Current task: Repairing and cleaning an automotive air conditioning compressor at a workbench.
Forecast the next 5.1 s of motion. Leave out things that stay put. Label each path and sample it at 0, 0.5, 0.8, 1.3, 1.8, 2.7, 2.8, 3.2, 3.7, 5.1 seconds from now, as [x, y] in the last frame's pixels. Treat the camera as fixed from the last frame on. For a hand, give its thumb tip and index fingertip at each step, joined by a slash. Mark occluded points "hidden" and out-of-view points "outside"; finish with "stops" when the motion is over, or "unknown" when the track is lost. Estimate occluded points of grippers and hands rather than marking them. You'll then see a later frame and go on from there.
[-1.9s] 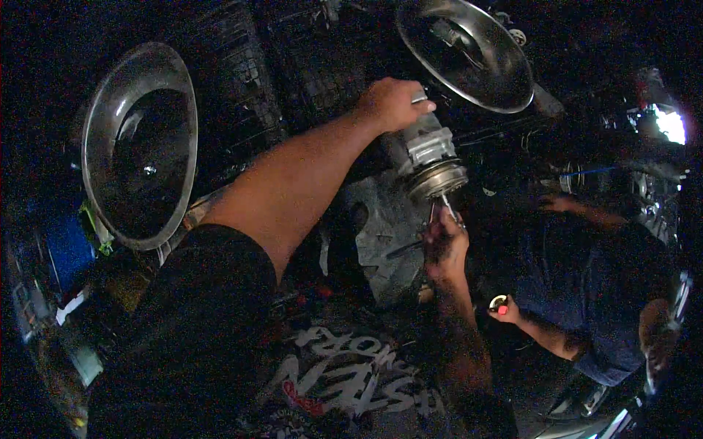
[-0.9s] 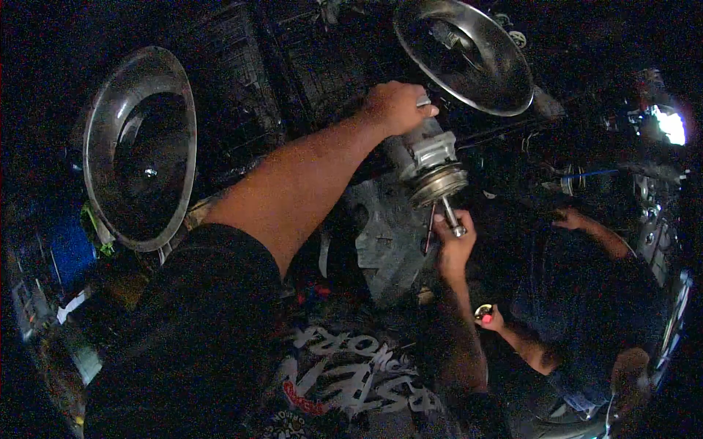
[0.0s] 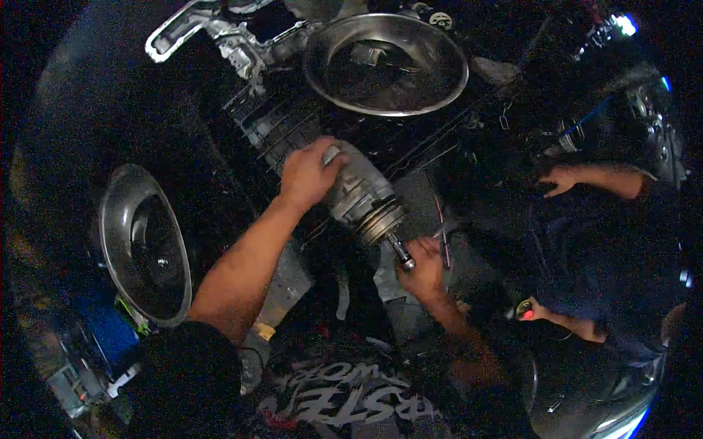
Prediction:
silver air conditioning compressor with pulley: [356, 194] [345, 196] [352, 197] [349, 193] [341, 196] [336, 195] [335, 194] [344, 195] [348, 196] [350, 197]
chrome ratchet wrench with socket: [406, 260] [386, 259] [382, 263] [378, 263] [369, 270] [369, 267] [368, 267] [378, 265] [391, 256] [394, 251]
left hand: [347, 156]/[336, 143] [330, 159]/[320, 147] [341, 159]/[332, 143] [336, 157]/[326, 140] [329, 157]/[318, 144] [323, 154]/[312, 142] [326, 154]/[316, 141] [327, 155]/[317, 141] [335, 156]/[320, 144] [339, 156]/[323, 146]
right hand: [396, 258]/[403, 246] [384, 252]/[389, 240] [366, 264]/[375, 254] [367, 263]/[363, 261] [357, 266]/[353, 264] [355, 275]/[356, 258] [358, 268]/[358, 257] [366, 266]/[371, 263] [379, 258]/[388, 252] [389, 250]/[396, 244]

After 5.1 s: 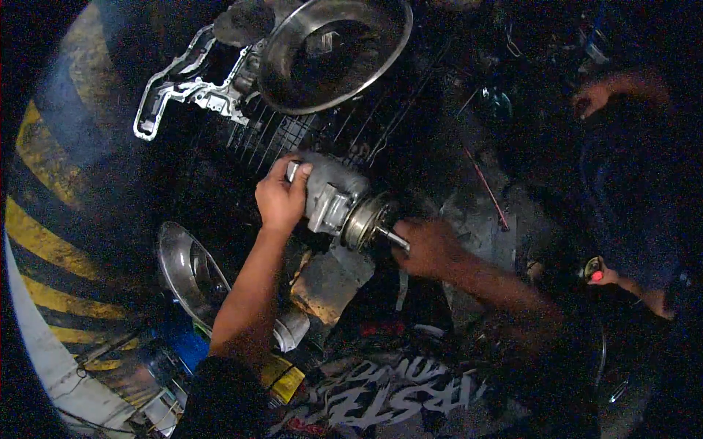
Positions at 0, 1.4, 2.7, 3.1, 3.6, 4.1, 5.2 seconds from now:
silver air conditioning compressor with pulley: [339, 201] [338, 201] [364, 164] [376, 141] [387, 148] [362, 163] [366, 173]
chrome ratchet wrench with socket: [403, 245] [415, 243] [435, 210] [413, 197] [431, 186] [400, 208] [394, 228]
left hand: [312, 166]/[298, 159] [316, 161]/[299, 158] [320, 136]/[314, 127] [321, 113]/[325, 109] [339, 117]/[337, 121] [319, 137]/[329, 138] [324, 137]/[331, 139]
right hand: [398, 245]/[403, 238] [397, 253]/[407, 226] [406, 205]/[434, 205] [381, 200]/[414, 186] [395, 194]/[433, 174] [398, 203]/[380, 189] [382, 237]/[386, 216]

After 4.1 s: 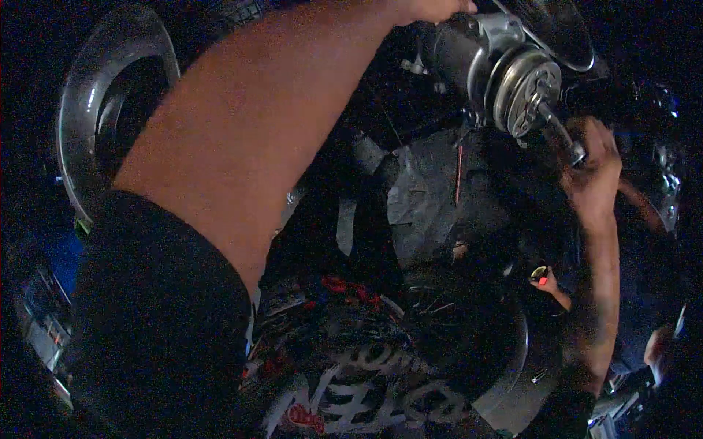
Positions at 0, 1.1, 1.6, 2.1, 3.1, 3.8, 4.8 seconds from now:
silver air conditioning compressor with pulley: [492, 68] [495, 80] [499, 81] [498, 81] [499, 82] [492, 80] [479, 80]
chrome ratchet wrench with socket: [573, 153] [565, 167] [567, 169] [573, 171] [573, 180] [599, 151] [588, 148]
left hand: [476, 8]/[464, 16] [482, 14]/[467, 18] [478, 10]/[463, 14] [472, 11]/[461, 14] [478, 12]/[463, 6] [472, 13]/[458, 7] [456, 11]/[445, 5]
right hand: [562, 143]/[571, 123] [534, 165]/[540, 145] [528, 163]/[533, 147] [538, 156]/[541, 147] [542, 176]/[538, 164] [551, 165]/[551, 141] [550, 171]/[550, 138]

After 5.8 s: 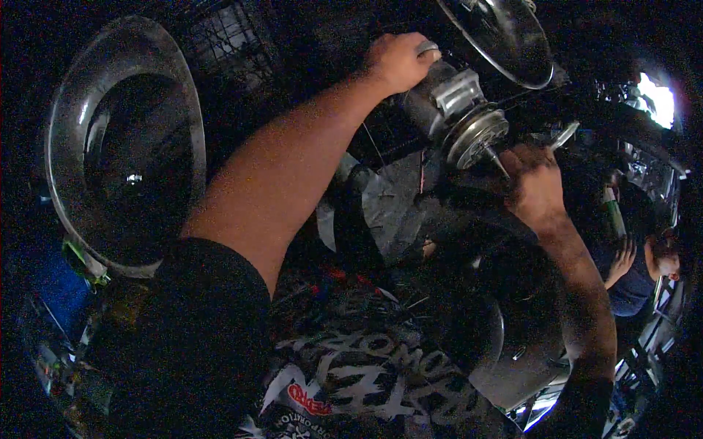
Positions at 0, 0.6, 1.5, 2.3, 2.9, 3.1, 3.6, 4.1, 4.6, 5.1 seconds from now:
silver air conditioning compressor with pulley: [454, 112] [453, 107] [425, 105] [434, 105] [442, 107] [439, 103] [446, 105] [442, 104] [451, 104] [449, 105]
chrome ratchet wrench with socket: [533, 160] [538, 152] [469, 170] [487, 175] [496, 182] [528, 141] [499, 171] [488, 166] [505, 170] [504, 175]
left hand: [440, 55]/[428, 46] [436, 52]/[424, 42] [417, 56]/[412, 48] [420, 51]/[415, 43] [430, 52]/[420, 42] [426, 54]/[414, 44] [432, 50]/[422, 41] stops
right hand: [504, 180]/[504, 160] [486, 182]/[492, 167] [470, 190]/[471, 167] [466, 179]/[473, 162] [467, 179]/[471, 158] [500, 179]/[495, 159] [485, 185]/[490, 172] [494, 188]/[493, 164] [488, 182]/[487, 166] [490, 171]/[484, 167]

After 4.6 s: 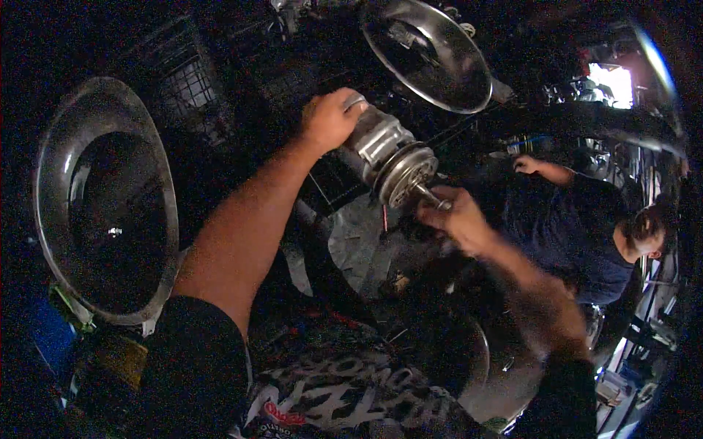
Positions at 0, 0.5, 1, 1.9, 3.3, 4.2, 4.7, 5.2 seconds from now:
chrome ratchet wrench with socket: [442, 203] [441, 209] [461, 190] [445, 204] [442, 211] [440, 202] [446, 196] [437, 202]
right hand: [426, 218]/[425, 203] [425, 208]/[422, 205] [444, 203]/[439, 184] [415, 208]/[416, 202] [425, 207]/[434, 195] [430, 207]/[435, 191] [420, 204]/[425, 191] [413, 211]/[417, 201]

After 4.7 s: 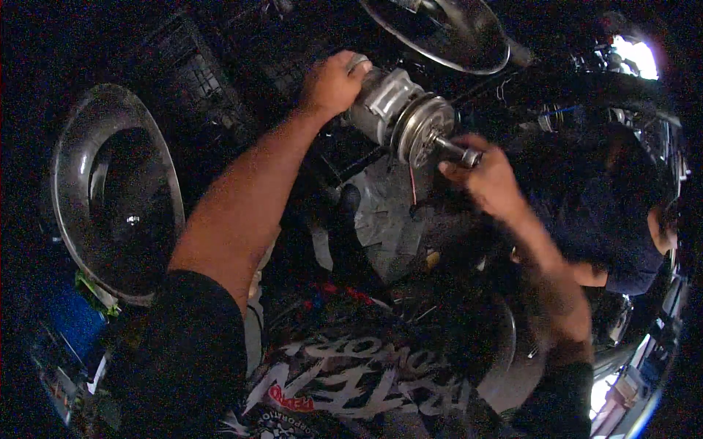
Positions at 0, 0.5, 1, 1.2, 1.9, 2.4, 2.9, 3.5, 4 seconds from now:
silver air conditioning compressor with pulley: [400, 112] [393, 114] [388, 109] [389, 113] [387, 111] [383, 114] [365, 105] [381, 109] [349, 115]
chrome ratchet wrench with socket: [469, 157] [458, 163] [451, 165] [449, 164] [433, 116] [423, 118] [438, 160] [525, 234] [543, 221]
left hand: [366, 65]/[355, 59] [364, 64]/[353, 56] [365, 61]/[355, 53] [370, 67]/[364, 53] [368, 80]/[354, 71] [363, 82]/[351, 73] [356, 101]/[348, 71] [366, 103]/[366, 84] [330, 103]/[321, 89]
right hand: [440, 166]/[445, 152] [432, 174]/[437, 164] [423, 170]/[436, 163] [426, 172]/[436, 158] [444, 151]/[445, 140] [436, 153]/[439, 144] [461, 191]/[469, 184] [532, 243]/[533, 240] [543, 227]/[541, 215]

